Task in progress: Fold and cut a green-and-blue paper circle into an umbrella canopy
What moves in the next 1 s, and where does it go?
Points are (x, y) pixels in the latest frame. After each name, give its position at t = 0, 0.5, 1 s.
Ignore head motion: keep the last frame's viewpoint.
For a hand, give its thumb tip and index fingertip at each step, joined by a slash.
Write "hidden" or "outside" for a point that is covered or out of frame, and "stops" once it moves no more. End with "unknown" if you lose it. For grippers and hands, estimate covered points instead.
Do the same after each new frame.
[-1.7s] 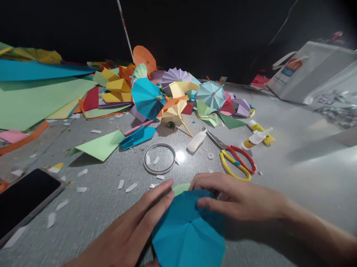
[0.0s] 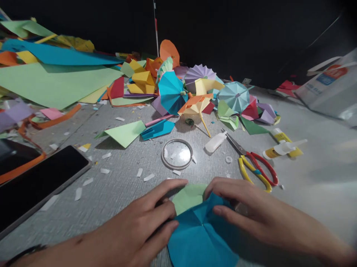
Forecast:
right hand: (214, 213)/(204, 204) (212, 210)/(210, 212) (216, 211)/(208, 209)

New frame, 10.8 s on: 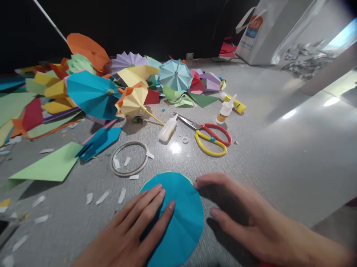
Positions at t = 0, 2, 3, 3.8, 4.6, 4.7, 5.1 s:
green-and-blue layered paper circle: (170, 215) outside outside outside outside outside outside
right hand: (212, 213)/(197, 184) (197, 243)/(185, 246) (182, 253)/(202, 256) (180, 262)/(223, 265) outside outside (172, 266)/(214, 251)

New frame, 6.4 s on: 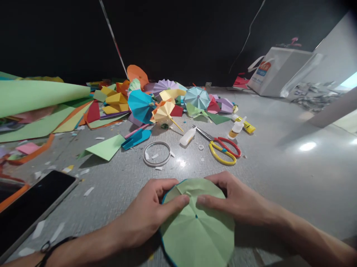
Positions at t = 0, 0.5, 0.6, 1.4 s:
green-and-blue layered paper circle: (197, 218) (196, 200) (195, 198) (189, 177)
left hand: (196, 206)/(193, 205) (191, 185)/(191, 187) (189, 184)/(189, 185) (182, 172)/(183, 179)
right hand: (195, 205)/(198, 206) (203, 181)/(206, 193) (203, 179)/(210, 191) (200, 190)/(202, 191)

